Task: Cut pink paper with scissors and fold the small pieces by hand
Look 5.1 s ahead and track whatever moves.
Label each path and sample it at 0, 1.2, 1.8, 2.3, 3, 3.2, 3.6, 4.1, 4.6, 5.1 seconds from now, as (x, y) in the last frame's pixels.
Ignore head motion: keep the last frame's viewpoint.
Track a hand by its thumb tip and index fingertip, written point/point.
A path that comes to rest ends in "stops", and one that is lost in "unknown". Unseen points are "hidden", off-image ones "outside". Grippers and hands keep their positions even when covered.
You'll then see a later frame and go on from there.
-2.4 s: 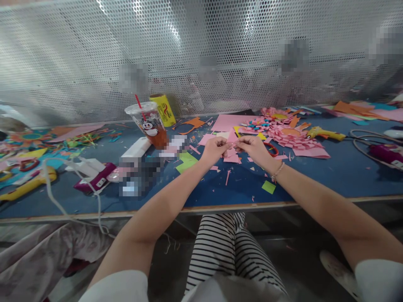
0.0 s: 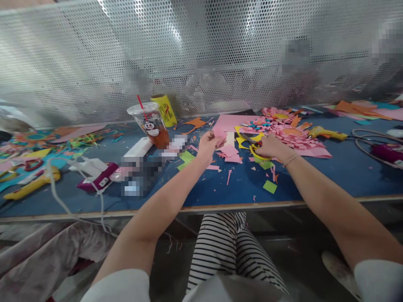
yellow-handled scissors: (253, 148) (250, 140) (243, 146) (243, 146) (241, 146) (241, 146) (243, 147) (238, 145) (243, 144) (250, 148)
left hand: (223, 138)/(219, 136) (222, 134)/(220, 138) (225, 134)/(221, 139) (225, 135)/(222, 141) (226, 133)/(222, 140) (225, 133)/(222, 140) (228, 136)/(224, 141) (228, 135)/(226, 140) (233, 140)/(228, 144) (230, 137)/(230, 142)
right hand: (257, 150)/(263, 144) (246, 145)/(243, 142) (240, 150)/(235, 151) (240, 153)/(236, 151) (235, 154)/(237, 154) (235, 153)/(238, 153) (236, 152)/(239, 154) (230, 149)/(234, 152) (234, 146)/(237, 150) (252, 148)/(254, 142)

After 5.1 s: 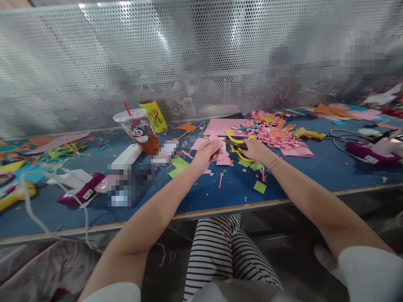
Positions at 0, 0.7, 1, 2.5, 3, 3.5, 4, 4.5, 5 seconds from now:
small pink paper piece: (215, 141) (219, 145) (221, 146) (223, 145) (224, 147) (224, 148) (223, 145) (226, 144) (224, 149)
left hand: (220, 142)/(221, 146) (224, 152)/(221, 151) (225, 151)/(218, 148) (225, 152)/(223, 146) (223, 147)/(222, 145) (218, 148)/(221, 144) (223, 149)/(219, 148) (222, 147)/(217, 145) (223, 150)/(221, 144)
right hand: (242, 151)/(244, 145) (227, 151)/(226, 152) (226, 151)/(226, 154) (230, 149)/(230, 147) (229, 148)/(226, 146) (231, 146)/(226, 145) (229, 147)/(228, 143) (230, 145)/(233, 147) (229, 148)/(227, 144)

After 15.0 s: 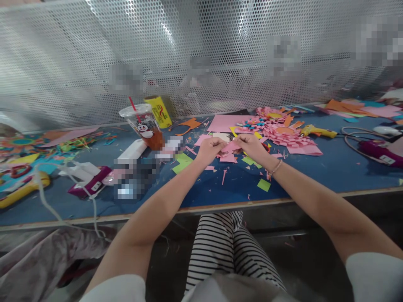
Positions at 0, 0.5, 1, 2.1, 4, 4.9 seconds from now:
small pink paper piece: (230, 146) (229, 145) (225, 141) (217, 139) (215, 135) (229, 142)
left hand: (230, 143)/(226, 147) (227, 142)/(227, 142) (224, 143)/(219, 131) (218, 135)/(214, 135) (216, 134)/(213, 135) (229, 146)/(227, 141)
right hand: (231, 139)/(237, 146) (233, 142)/(231, 143) (230, 144)/(233, 142) (249, 144)/(253, 146) unknown

